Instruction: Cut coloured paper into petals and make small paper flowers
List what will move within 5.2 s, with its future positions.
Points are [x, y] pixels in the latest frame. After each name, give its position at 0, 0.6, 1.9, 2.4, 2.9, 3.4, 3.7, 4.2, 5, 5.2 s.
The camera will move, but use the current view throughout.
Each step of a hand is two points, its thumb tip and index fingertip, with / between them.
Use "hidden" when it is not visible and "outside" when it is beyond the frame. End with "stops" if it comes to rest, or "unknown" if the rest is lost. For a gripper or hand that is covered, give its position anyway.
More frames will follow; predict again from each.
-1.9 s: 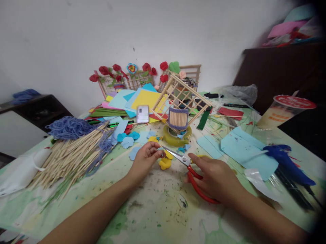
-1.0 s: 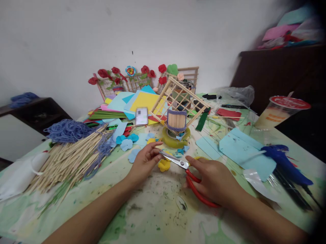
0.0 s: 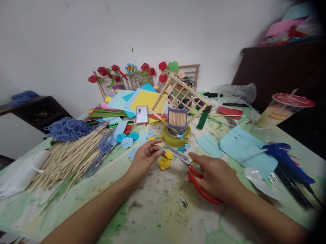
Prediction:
scissors with red and yellow handles: [191, 164] [197, 161] [215, 171] stops
light blue paper flower cutout: [161, 148] [159, 148] [170, 159] [167, 153] [168, 160] [170, 160] [172, 158] [170, 158] [143, 139] [145, 139]
left hand: [163, 150]/[161, 141] [163, 151]/[162, 143] [170, 165]/[165, 165] [168, 158]/[160, 158] [169, 161]/[163, 156] [168, 156]/[167, 153] [169, 160]/[168, 152] [167, 161]/[165, 149] [142, 138]/[140, 133] [146, 139]/[144, 135]
right hand: [188, 175]/[188, 154] [203, 164]/[195, 152] [172, 156]/[176, 163] [174, 155]/[177, 164] [171, 161]/[175, 169] [172, 163]/[178, 170] [173, 153]/[179, 163] [176, 156]/[178, 159] [175, 158]/[176, 163] [175, 159]/[175, 164]

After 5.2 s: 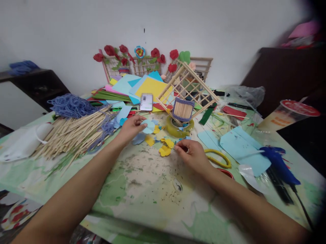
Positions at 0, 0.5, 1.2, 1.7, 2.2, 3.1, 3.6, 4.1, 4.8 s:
light blue paper flower cutout: [149, 126] [156, 131] stops
small light blue paper square: hidden hidden hidden [165, 168] [165, 169] [170, 172] [168, 176] [168, 170] [168, 171]
left hand: [150, 126]/[148, 122] [140, 127]/[142, 122] [139, 120]/[141, 121] [155, 173]/[161, 175] [162, 182]/[166, 182] [166, 187]/[170, 185] [160, 186]/[163, 185] [162, 169]/[155, 175] [161, 170]/[162, 167]
right hand: [176, 148]/[176, 152] [176, 149]/[174, 154] [176, 147]/[175, 151] [176, 179]/[173, 177] [172, 187]/[172, 177] [175, 187]/[178, 192] [174, 184]/[179, 187] [175, 166]/[178, 172] [174, 167]/[177, 164]

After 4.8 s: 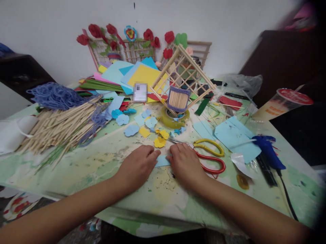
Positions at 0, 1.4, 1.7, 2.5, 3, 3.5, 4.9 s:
small light blue paper square: [162, 161] [182, 141] [184, 145] [182, 144] [185, 141] [179, 139] [167, 157]
left hand: [156, 160]/[157, 157] [182, 144]/[177, 151] [187, 146]/[185, 152] [187, 153]/[181, 163] [183, 151]/[180, 156] [176, 150]/[172, 153] [161, 163]/[164, 162]
right hand: [168, 157]/[172, 154] [189, 138]/[189, 134] [188, 138]/[189, 149] [184, 142]/[191, 153] [188, 139]/[194, 149] [200, 131]/[203, 140] [173, 163]/[174, 166]

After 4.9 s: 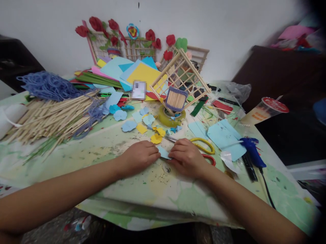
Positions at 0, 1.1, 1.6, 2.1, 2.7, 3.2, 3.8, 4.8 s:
small light blue paper square: [163, 152] [160, 151] [160, 151] [161, 153] [161, 153] [160, 152] [159, 149] [156, 151]
left hand: [157, 157]/[160, 158] [156, 174]/[160, 165] [157, 173]/[163, 159] [156, 174]/[165, 159] [156, 173]/[164, 160] [154, 173]/[162, 161] [157, 158]/[155, 159] [153, 165]/[155, 160]
right hand: [169, 158]/[169, 161] [162, 146]/[163, 150] [162, 147]/[163, 149] [162, 147]/[164, 148] [160, 147]/[165, 142] [166, 151]/[164, 149] [163, 157]/[162, 157] [159, 148]/[161, 149]

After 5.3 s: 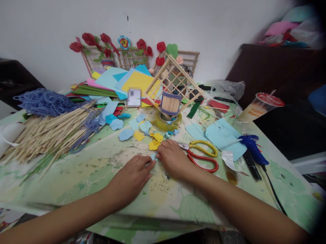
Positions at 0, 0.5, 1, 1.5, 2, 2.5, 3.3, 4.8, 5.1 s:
left hand: [150, 174]/[155, 165] [151, 174]/[155, 168] [150, 175]/[156, 168] [150, 175]/[155, 168] [150, 175]/[154, 164] [150, 175]/[155, 163] [151, 175]/[157, 164] [154, 161]/[149, 160] [152, 158]/[152, 159]

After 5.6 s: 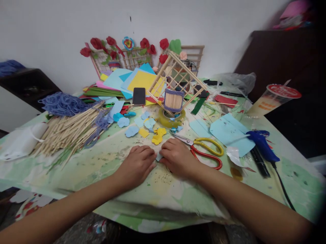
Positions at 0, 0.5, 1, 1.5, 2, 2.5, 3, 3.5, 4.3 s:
small light blue paper square: [159, 157] [157, 156] [158, 155] [159, 155] [161, 156] [169, 143] [172, 141] [170, 142] [168, 142]
left hand: [155, 163]/[158, 158] [154, 165]/[158, 158] [153, 165]/[159, 156] [153, 164]/[158, 158] [155, 162]/[159, 160] [166, 147]/[164, 150] [170, 145]/[164, 154] [168, 147]/[167, 147] [166, 143]/[164, 150]
right hand: [160, 158]/[162, 158] [160, 154]/[164, 157] [160, 154]/[162, 158] [162, 152]/[164, 154] [164, 148]/[166, 150] [168, 145]/[167, 146] [171, 143]/[170, 144] [170, 142]/[178, 152] [170, 144]/[176, 152]

